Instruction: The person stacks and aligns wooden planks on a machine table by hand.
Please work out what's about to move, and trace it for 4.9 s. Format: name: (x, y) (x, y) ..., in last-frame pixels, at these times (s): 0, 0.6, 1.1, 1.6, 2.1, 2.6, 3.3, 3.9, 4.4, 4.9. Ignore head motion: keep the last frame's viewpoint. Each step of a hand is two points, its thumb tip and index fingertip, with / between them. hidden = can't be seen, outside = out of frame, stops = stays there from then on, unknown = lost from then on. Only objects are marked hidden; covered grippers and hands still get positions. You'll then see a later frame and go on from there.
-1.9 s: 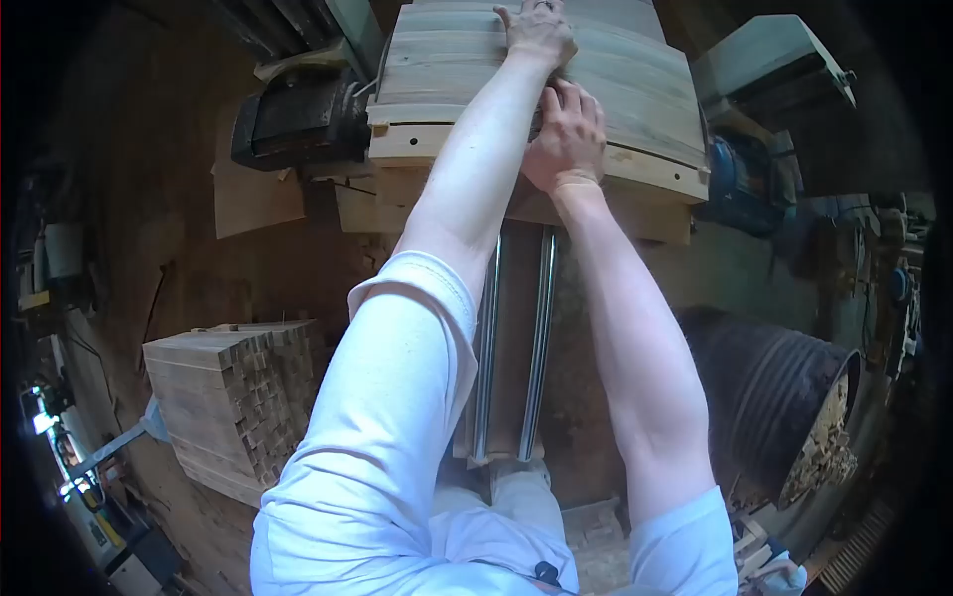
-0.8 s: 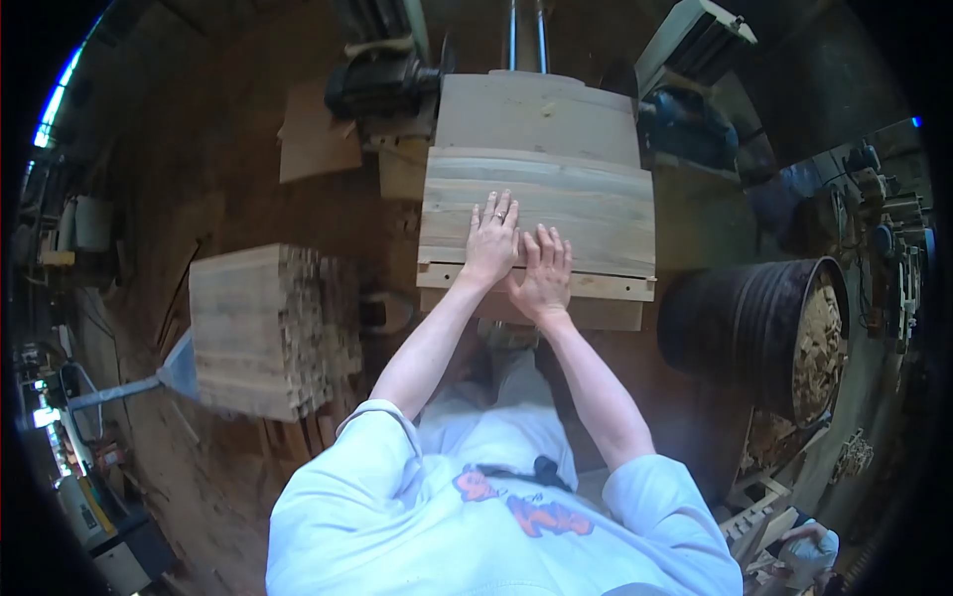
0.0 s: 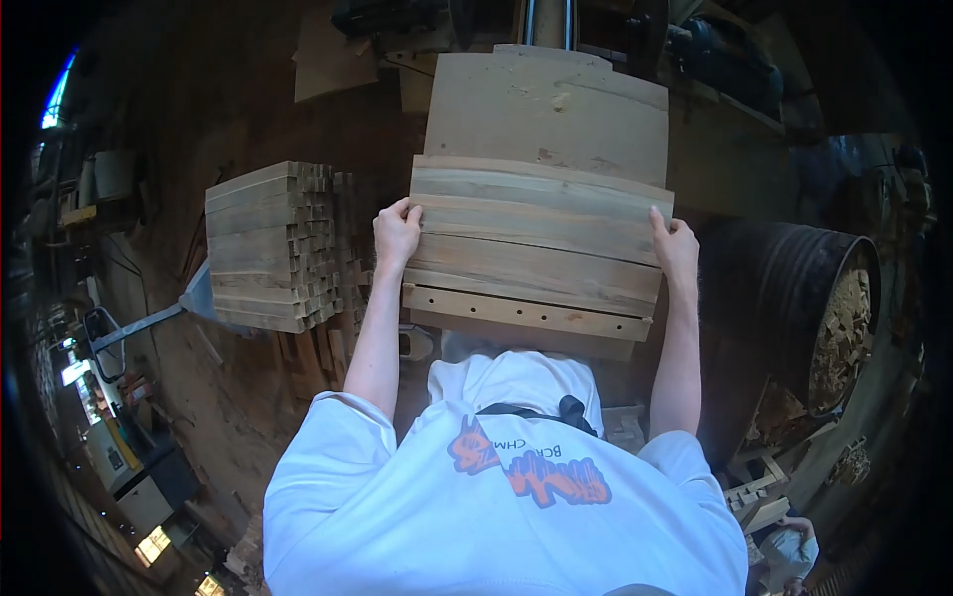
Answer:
bundle of wooden planks: (533, 268) (531, 260) (657, 347) (684, 508) (715, 530) (705, 531) (697, 535) (707, 544) stops
bundle of wooden planks: (541, 206) (538, 170) (568, 180) (687, 331) (756, 500) (741, 531) (722, 533) stops
short wooden plank: hidden hidden hidden (758, 464) (758, 464) (758, 464) (758, 464) (744, 451) (767, 464) (758, 526)
left hand: (419, 206)/(414, 200) (495, 201)/(524, 144) (503, 201)/(551, 145) (653, 364)/(678, 305) (754, 508)/(761, 482) (751, 531)/(758, 525) (744, 526)/(744, 516) (753, 437)/(760, 438) (781, 452)/(780, 451) (769, 521)/(767, 512)
right hand: (651, 211)/(669, 222) (523, 283)/(539, 229) (646, 372)/(673, 340) (670, 528)/(679, 536) (723, 540)/(713, 538) (717, 543)/(709, 537) (712, 547)/(692, 547) (723, 551)/(713, 544) (710, 561)/(705, 550) (723, 548)/(708, 558)

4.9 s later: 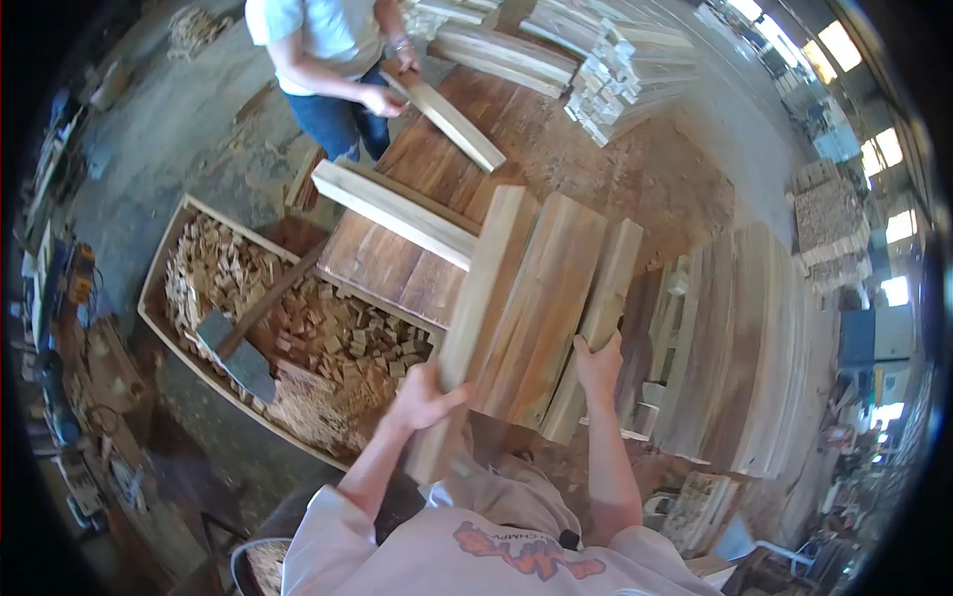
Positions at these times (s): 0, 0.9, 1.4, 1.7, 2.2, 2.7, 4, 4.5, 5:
stack of pale wooden planks: hidden hidden (711, 573) (711, 573) (711, 573) (707, 562) outside outside outside
left hand: (469, 391)/(451, 376) (692, 539)/(694, 531) (771, 516)/(772, 513) (762, 554)/(762, 553) (717, 581)/(719, 571) (707, 568)/(713, 561) outside outside outside
right hand: (578, 336)/(611, 322) (659, 561)/(651, 554) (698, 585)/(697, 580) outside/(686, 593) (665, 577)/(670, 563) (676, 557)/(673, 548) outside outside outside

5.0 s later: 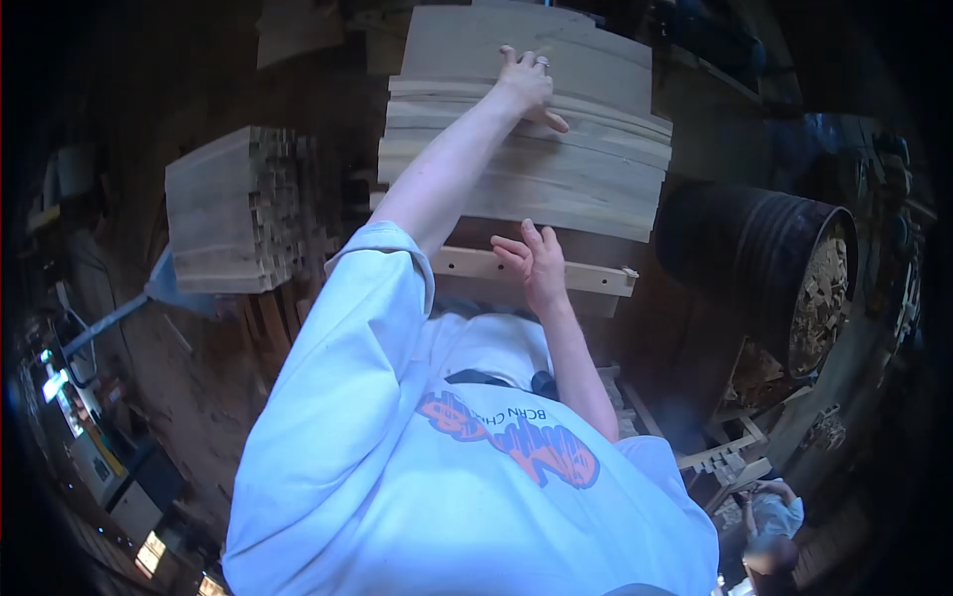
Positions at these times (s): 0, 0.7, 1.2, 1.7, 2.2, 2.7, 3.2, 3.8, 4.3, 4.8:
single pale wooden plank: (514, 206) (507, 236) (511, 240) (504, 227) (331, 339) (324, 443) (164, 382) hidden hidden hidden
stack of pale wooden planks: (524, 146) (526, 125) stops
pale wooden plank: hidden hidden hidden hidden hidden hidden hidden (499, 193) (513, 206) (509, 236)
left hand: (558, 133)/(545, 85) (373, 223)/(379, 219) (388, 217)/(385, 219) (400, 254)/(377, 218) (359, 388)/(338, 381) (340, 446)/(344, 442) (168, 392)/(172, 378) (274, 235)/(277, 225) (377, 193)/(383, 188) (365, 202)/(377, 196)
right hand: (536, 220)/(530, 218) (644, 264)/(638, 258) (643, 271)/(636, 260) (649, 251)/(653, 250) (303, 259)/(312, 199) (288, 426)/(270, 401) (342, 382)/(339, 351) (607, 290)/(619, 283) (646, 234)/(642, 227) (652, 255)/(635, 247)

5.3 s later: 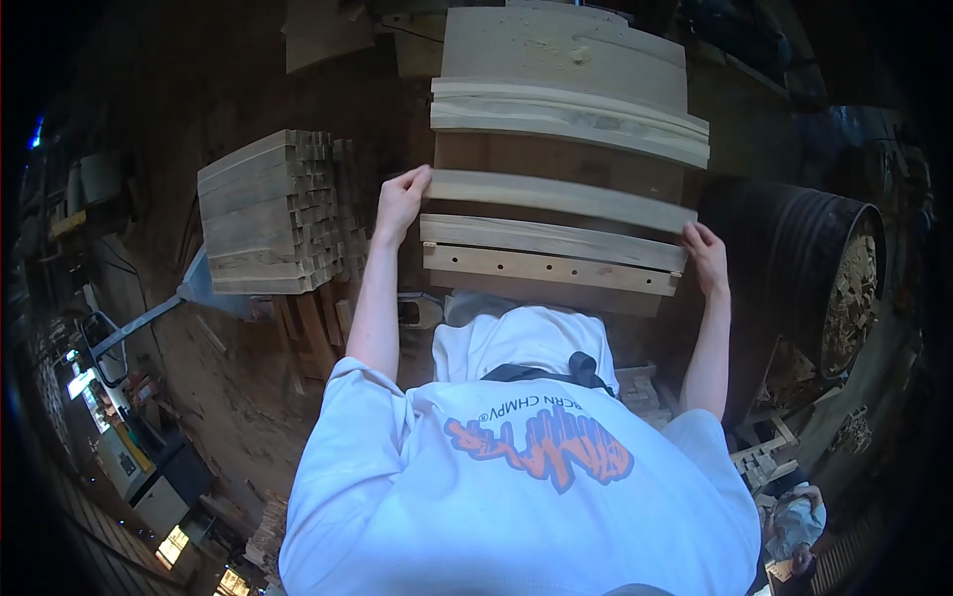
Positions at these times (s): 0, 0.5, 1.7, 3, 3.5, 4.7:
stack of pale wooden planks: (569, 113) (569, 113) (566, 102) (560, 163) stops
bundle of pale wooden planks: (563, 195) (555, 216) (560, 200) (558, 210) stops
left hand: (424, 169)/(424, 164) (422, 171)/(430, 170) (433, 98)/(434, 101) (421, 194)/(423, 186) (422, 197)/(424, 187) (416, 241)/(419, 234)
right hand: (687, 226)/(683, 220) (688, 217)/(684, 209) (696, 127)/(689, 129) (690, 230)/(681, 223) (685, 227)/(677, 221) (689, 275)/(695, 268)

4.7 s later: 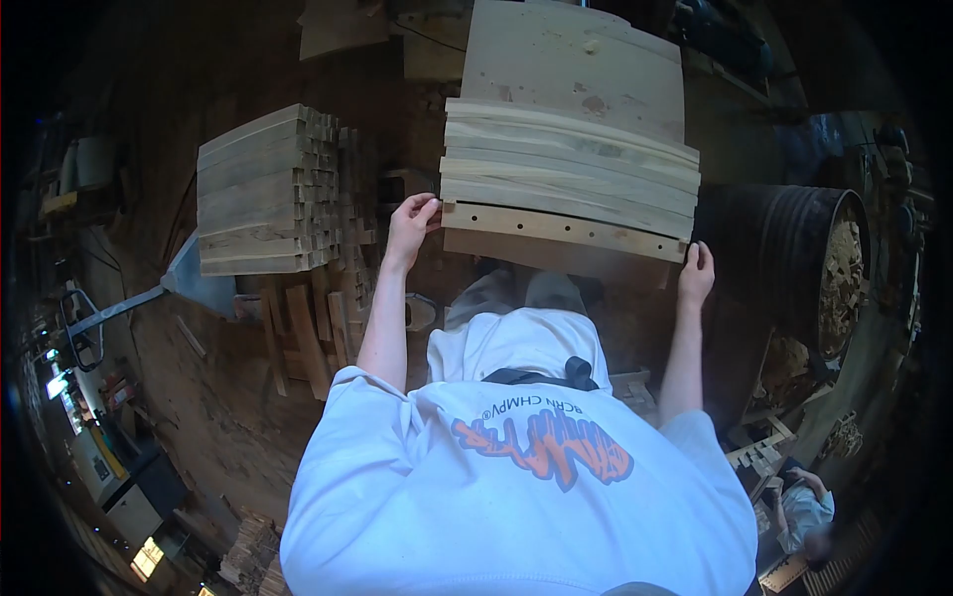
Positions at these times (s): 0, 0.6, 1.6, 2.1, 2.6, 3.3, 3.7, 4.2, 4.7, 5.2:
sliding saw table with wooden fence: (573, 127) (573, 111) outside outside outside (572, 102) stops
stack of pale wooden planks: (573, 134) (576, 118) outside outside outside (582, 95) (582, 95) (585, 105) (574, 70) (591, 100)
pale wooden plank: (569, 201) (573, 181) outside outside outside (574, 154) (573, 173) (576, 179) hidden hidden
bundle of pale wooden planks: (570, 176) (575, 159) outside outside outside (577, 126) (583, 145) (587, 145) (574, 139) (658, 165)
left hand: (434, 201)/(436, 197) (585, 117)/(573, 92) outside outside outside (461, 129)/(452, 111) (457, 149)/(449, 141) (465, 110)/(454, 104) (539, 97)/(541, 68) (553, 101)/(585, 66)
right hand: (695, 244)/(699, 240) (560, 186)/(580, 160) outside outside outside (623, 152)/(651, 132) (676, 178)/(689, 184) (680, 135)/(692, 151) (566, 172)/(584, 120) (655, 188)/(657, 136)

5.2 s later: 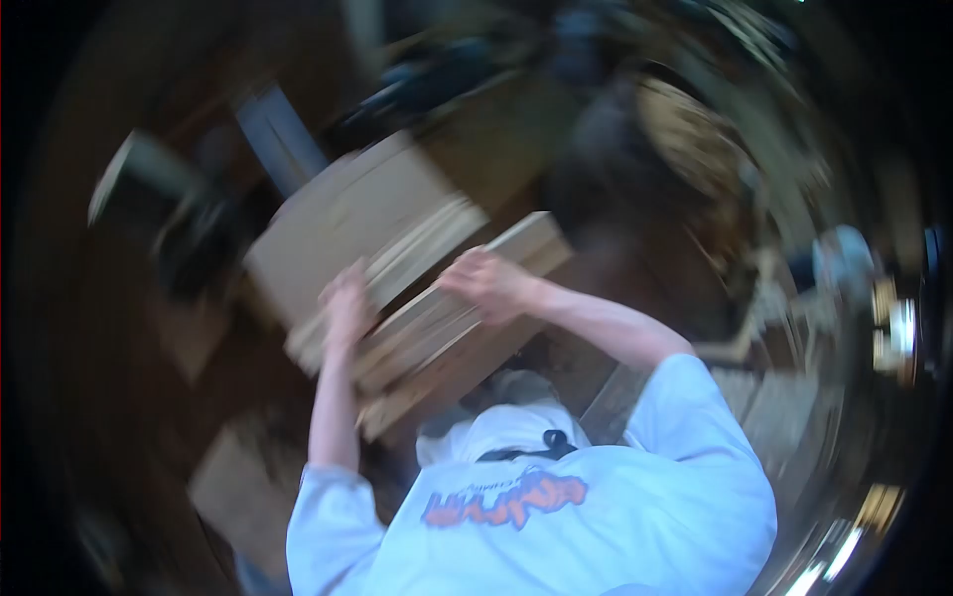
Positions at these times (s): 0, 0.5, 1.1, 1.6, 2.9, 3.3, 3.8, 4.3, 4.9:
stack of pale wooden planks: (387, 283) (469, 301) (765, 272) (805, 275) (798, 319) (839, 328) hidden hidden hidden
bundle of pale wooden planks: (462, 320) (764, 311) (819, 315) (816, 331) (824, 327) (834, 344) hidden hidden hidden
left hand: (367, 309)/(360, 263) (469, 338)/(452, 307) (760, 278)/(752, 262) (802, 275)/(794, 262) (799, 317)/(799, 312) (837, 339)/(843, 337) (667, 437)/(664, 447) (600, 472)/(601, 467) (391, 573)/(392, 571)
right hand: (482, 312)/(445, 282) (710, 339)/(733, 312) (789, 331)/(797, 342) (801, 344)/(794, 353) (804, 329)/(806, 355) (780, 338)/(771, 354) (656, 432)/(629, 443) (500, 528)/(494, 516) (358, 485)/(371, 487)

